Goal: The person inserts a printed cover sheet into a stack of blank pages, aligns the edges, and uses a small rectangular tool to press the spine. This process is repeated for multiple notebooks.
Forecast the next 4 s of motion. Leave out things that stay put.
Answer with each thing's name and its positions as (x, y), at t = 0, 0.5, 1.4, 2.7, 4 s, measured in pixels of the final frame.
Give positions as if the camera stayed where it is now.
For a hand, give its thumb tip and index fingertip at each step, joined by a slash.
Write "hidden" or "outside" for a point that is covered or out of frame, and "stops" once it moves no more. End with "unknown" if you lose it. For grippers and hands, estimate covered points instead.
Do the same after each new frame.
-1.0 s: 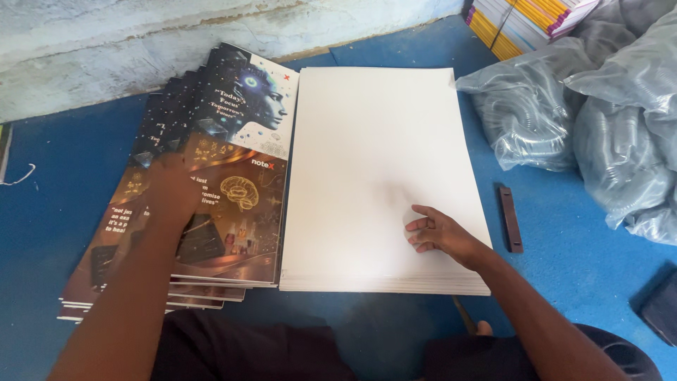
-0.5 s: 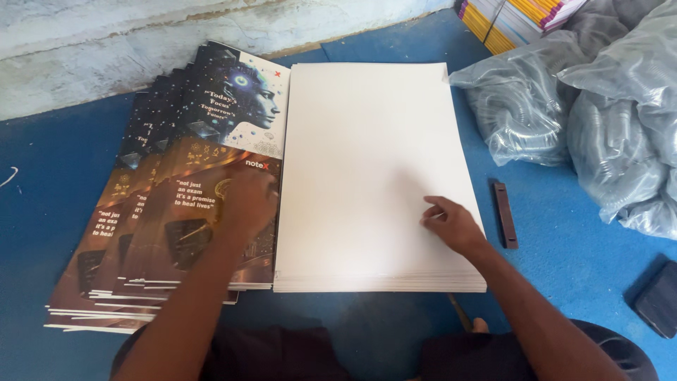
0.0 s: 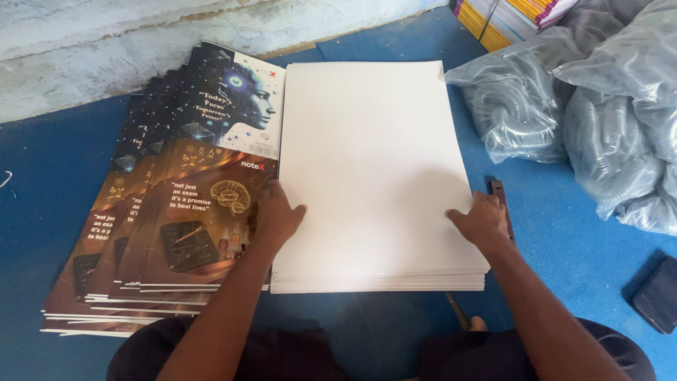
left hand: (304, 207)/(273, 181) (301, 199)/(279, 181) (293, 188)/(285, 191) (329, 290)/(298, 218) (329, 290)/(323, 233)
right hand: (446, 215)/(473, 199) (449, 215)/(470, 207) (457, 205)/(457, 204) (419, 254)/(430, 205) (390, 265)/(387, 226)

